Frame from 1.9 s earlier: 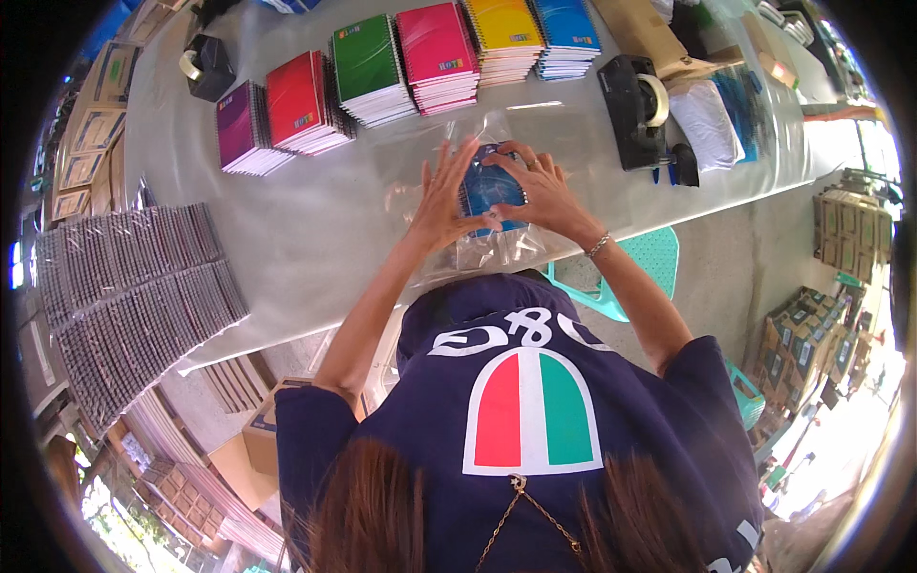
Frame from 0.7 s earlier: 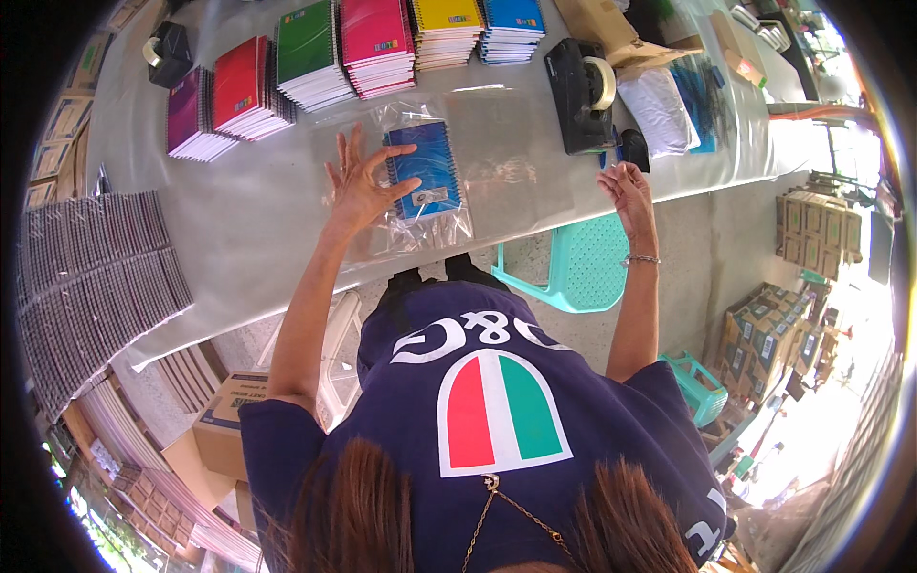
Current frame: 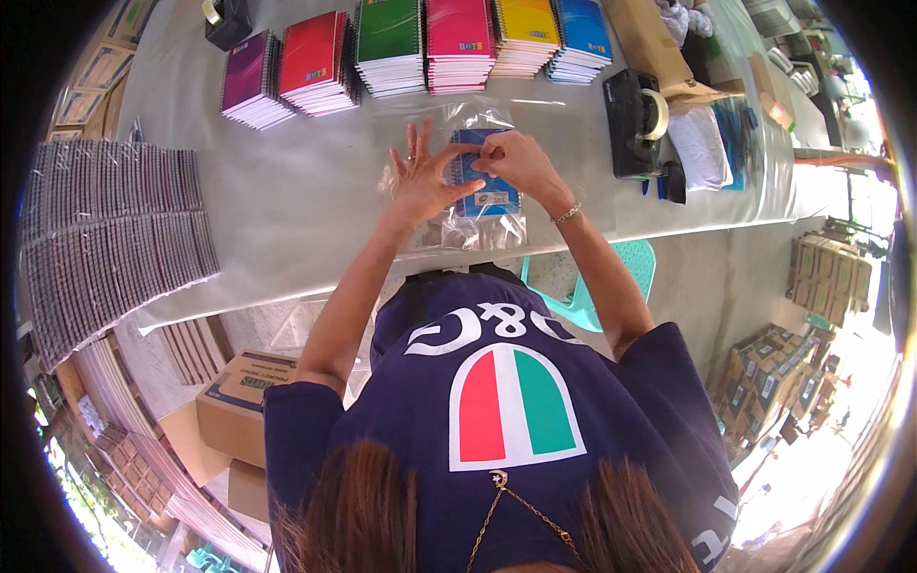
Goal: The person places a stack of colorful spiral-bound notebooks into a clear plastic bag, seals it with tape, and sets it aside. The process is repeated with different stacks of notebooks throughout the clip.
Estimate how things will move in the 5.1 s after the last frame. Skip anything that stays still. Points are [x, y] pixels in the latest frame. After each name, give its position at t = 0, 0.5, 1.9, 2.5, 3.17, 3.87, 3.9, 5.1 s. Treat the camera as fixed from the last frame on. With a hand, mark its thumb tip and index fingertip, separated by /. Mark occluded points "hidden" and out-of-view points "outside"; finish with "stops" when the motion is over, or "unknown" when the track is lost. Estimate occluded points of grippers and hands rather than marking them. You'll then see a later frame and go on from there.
left hand: [479, 186]/[473, 145] [471, 158]/[442, 135] [472, 222]/[448, 165] [480, 200]/[449, 163] [469, 197]/[472, 162] [468, 223]/[409, 174] [467, 220]/[411, 172] [468, 158]/[468, 142]
right hand: [475, 165]/[487, 161] [503, 149]/[522, 146] [565, 173]/[572, 148] [494, 207]/[505, 156] [498, 192]/[496, 158] [510, 220]/[555, 166] [507, 222]/[549, 167] [487, 173]/[477, 141]

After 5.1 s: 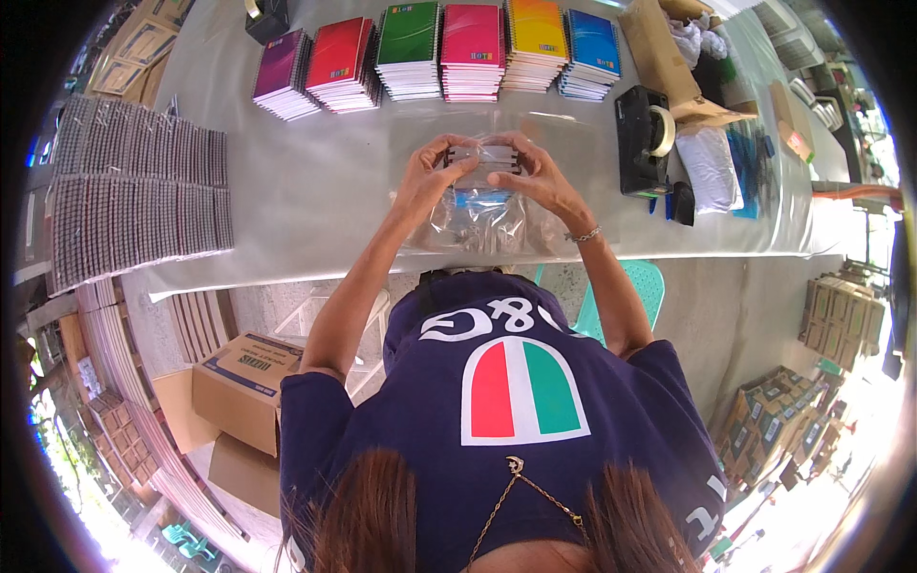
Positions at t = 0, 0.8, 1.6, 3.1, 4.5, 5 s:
left hand: [474, 162]/[477, 147] [463, 164]/[469, 155] [473, 195]/[480, 185] [480, 200]/[471, 205] [504, 202]/[532, 138] [457, 122]/[426, 64]
right hand: [490, 177]/[484, 146] [482, 184]/[481, 158] [652, 184]/[662, 177] [495, 189]/[493, 206] [475, 220]/[468, 232] [498, 173]/[505, 160]

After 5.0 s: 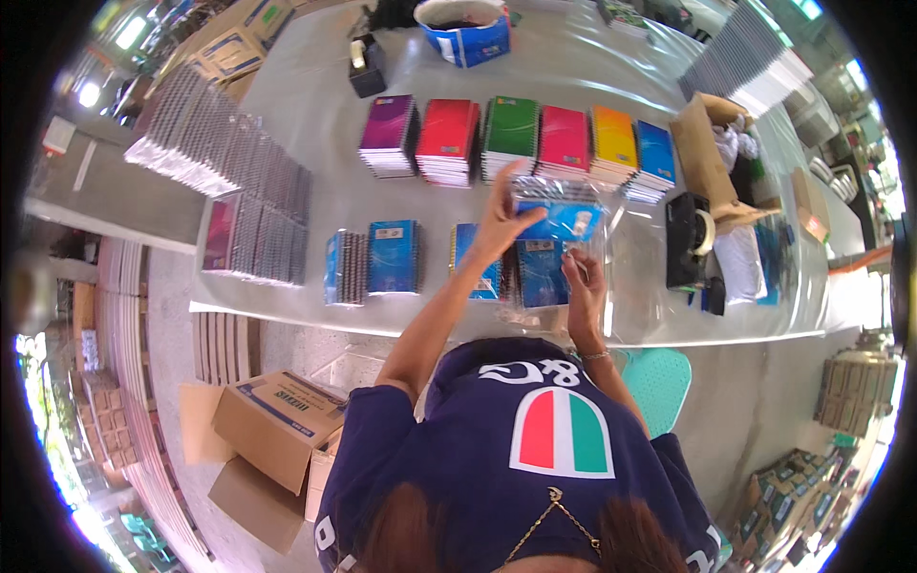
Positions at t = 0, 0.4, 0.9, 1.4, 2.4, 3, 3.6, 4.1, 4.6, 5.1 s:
stack of spiral notebooks in clear plastic bag: [556, 212] [606, 221] [622, 272] [603, 262] [618, 271] [617, 269] [617, 273] [617, 273] [615, 273] [617, 265]
left hand: [548, 216]/[526, 159] [585, 229]/[562, 174] [609, 291]/[621, 244] [599, 283]/[600, 231] [616, 239]/[623, 195] [611, 240]/[632, 208] [586, 289]/[581, 237] [598, 292]/[587, 253] [605, 292]/[615, 275] [619, 248]/[614, 227]
right hand: [569, 263]/[573, 252] [606, 250]/[616, 216] [613, 293]/[637, 252] [603, 291]/[621, 247] [620, 243]/[626, 226] [603, 250]/[607, 242] [636, 307]/[657, 268] [649, 309]/[670, 276] [621, 291]/[627, 272] [629, 262]/[624, 247]

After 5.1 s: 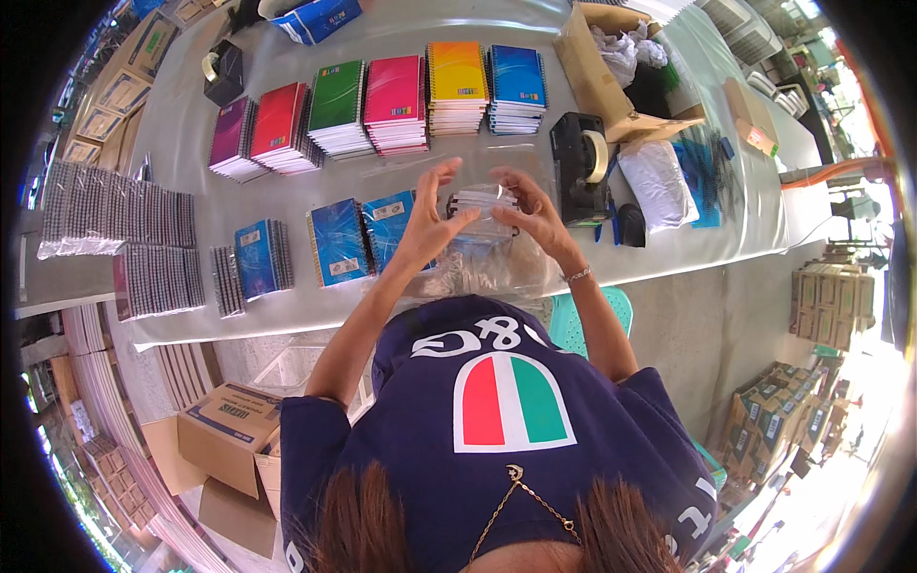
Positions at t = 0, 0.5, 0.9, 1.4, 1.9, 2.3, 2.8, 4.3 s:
stack of spiral notebooks in clear plastic bag: [481, 215] [480, 224] [482, 223] [486, 223] [487, 222] [488, 225] [488, 226] [219, 251]
left hand: [476, 196]/[467, 173] [475, 212]/[480, 201] [470, 241]/[478, 230] [474, 233]/[482, 230] [468, 237]/[483, 233] [467, 237]/[481, 235] [477, 238]/[484, 233] [221, 270]/[200, 229]
right hand: [498, 208]/[492, 191] [486, 238]/[486, 201] [493, 242]/[497, 217] [602, 201]/[601, 208] [608, 251]/[604, 252] [505, 238]/[499, 249] [495, 227]/[491, 242] [379, 211]/[406, 225]

